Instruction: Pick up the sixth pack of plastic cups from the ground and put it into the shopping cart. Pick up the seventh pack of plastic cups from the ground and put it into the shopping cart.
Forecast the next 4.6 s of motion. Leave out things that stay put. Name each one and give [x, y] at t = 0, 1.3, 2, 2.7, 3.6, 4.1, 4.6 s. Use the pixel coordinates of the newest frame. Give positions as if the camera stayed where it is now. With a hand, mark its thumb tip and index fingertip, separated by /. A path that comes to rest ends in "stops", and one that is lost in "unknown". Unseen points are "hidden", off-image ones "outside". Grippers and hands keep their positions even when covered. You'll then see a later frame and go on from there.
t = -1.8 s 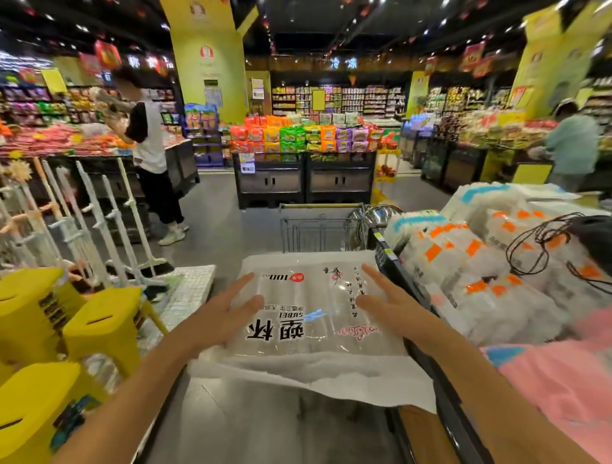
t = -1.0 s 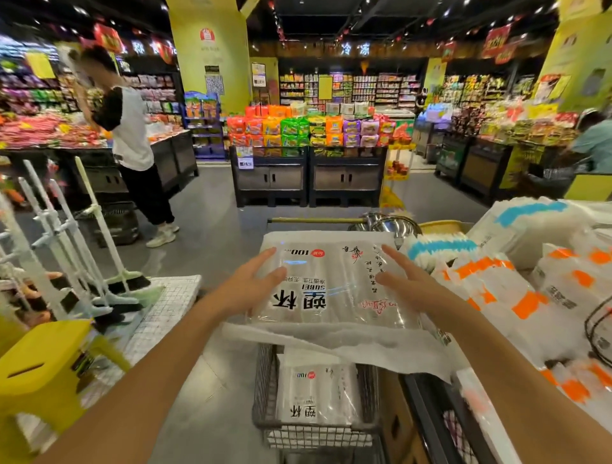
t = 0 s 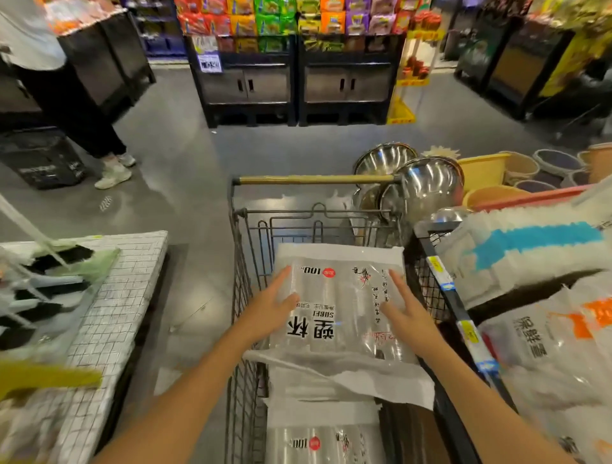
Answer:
left hand: [300, 292]/[292, 263] [272, 290]/[270, 283] unknown
right hand: [384, 303]/[389, 268] [338, 281]/[337, 273] outside unknown

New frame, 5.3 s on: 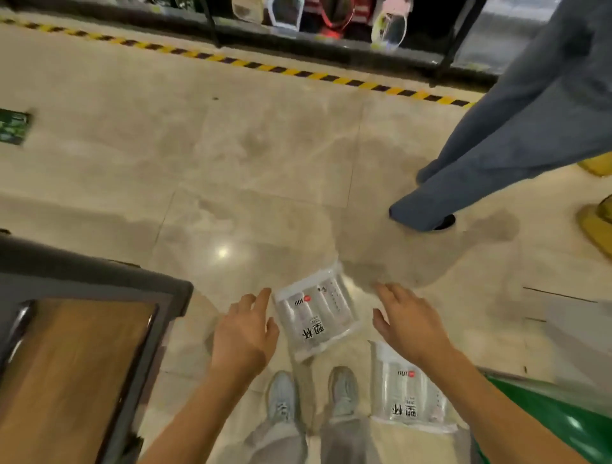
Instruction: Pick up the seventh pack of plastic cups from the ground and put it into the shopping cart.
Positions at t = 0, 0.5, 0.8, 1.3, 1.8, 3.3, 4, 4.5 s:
clear pack of plastic cups: [316, 312] [315, 310] [313, 309] [247, 231] hidden hidden hidden hidden
left hand: [275, 317]/[269, 287] [297, 318]/[288, 300] [294, 311]/[286, 293] [191, 229]/[168, 191] unknown
right hand: [373, 311]/[371, 285] [337, 302]/[337, 283] [332, 301]/[334, 281] [290, 211]/[291, 165] unknown

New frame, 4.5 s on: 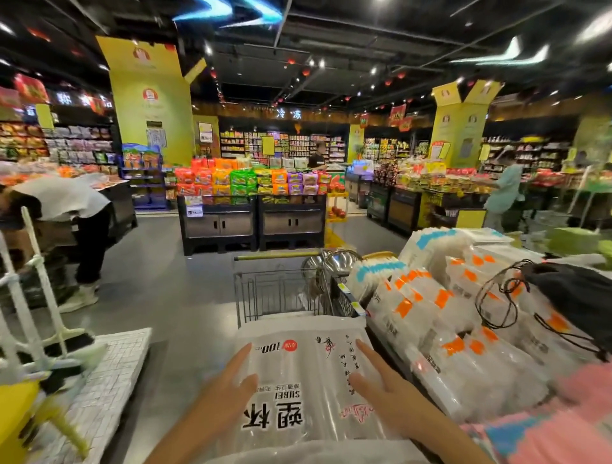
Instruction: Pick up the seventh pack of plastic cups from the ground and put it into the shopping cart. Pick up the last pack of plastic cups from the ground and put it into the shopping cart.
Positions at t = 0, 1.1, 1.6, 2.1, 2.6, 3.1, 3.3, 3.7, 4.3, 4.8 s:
clear pack of plastic cups: [308, 392] [295, 342] [295, 382] [294, 371] [295, 325] hidden hidden hidden hidden hidden
left hand: [256, 371]/[255, 338] [273, 352]/[269, 333] [274, 391]/[271, 373] [274, 369]/[272, 360] [247, 279]/[242, 278] [149, 293]/[136, 287] [69, 336]/[43, 331] outside unknown
right hand: [347, 368]/[353, 334] [315, 346]/[319, 326] [315, 383]/[318, 365] [316, 371]/[317, 362] [285, 278]/[283, 277] [193, 275]/[183, 269] [127, 305]/[125, 304] outside unknown

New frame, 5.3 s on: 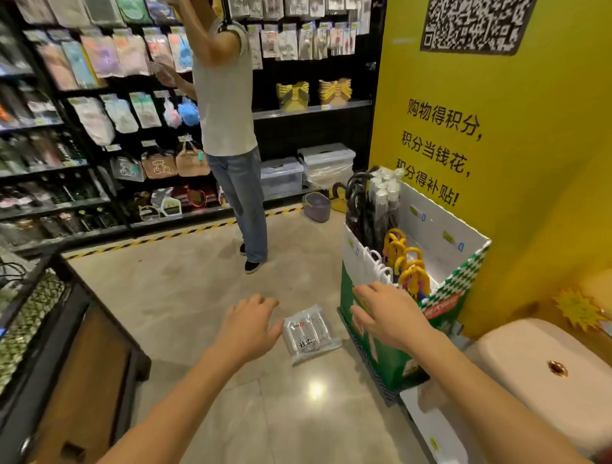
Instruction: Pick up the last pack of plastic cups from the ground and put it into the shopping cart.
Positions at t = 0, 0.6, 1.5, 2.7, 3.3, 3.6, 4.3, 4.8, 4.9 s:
clear pack of plastic cups: [310, 334] [310, 334] [307, 328] [242, 220] [158, 205] [115, 267] outside hidden hidden
left hand: [282, 318]/[277, 300] [295, 260]/[289, 251] [298, 321]/[290, 314] [218, 208]/[209, 199] [133, 191]/[101, 184] [104, 249]/[44, 254] unknown
right hand: [352, 305]/[354, 289] [334, 252]/[333, 247] [321, 314]/[321, 307] [253, 196]/[250, 183] [168, 163]/[150, 152] [121, 206]/[81, 196] unknown

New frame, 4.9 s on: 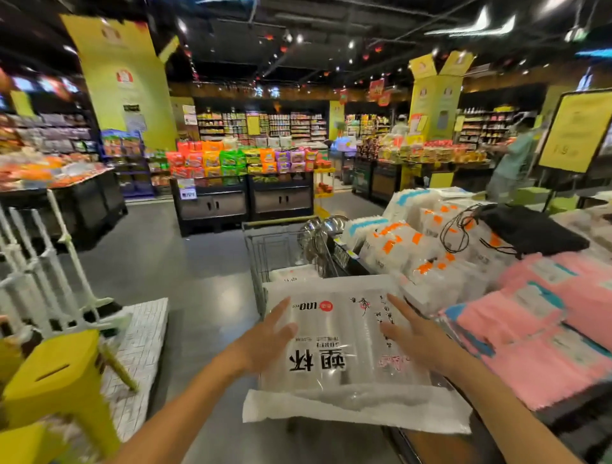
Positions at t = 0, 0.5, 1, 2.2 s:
clear pack of plastic cups: [346, 348] [325, 291] [305, 270] [306, 297]
left hand: [297, 323]/[291, 294] [293, 277]/[287, 259] [281, 261]/[275, 250] [291, 298]/[284, 290]
right hand: [378, 322]/[384, 291] [344, 271]/[347, 253] [320, 260]/[323, 246] [318, 293]/[322, 281]

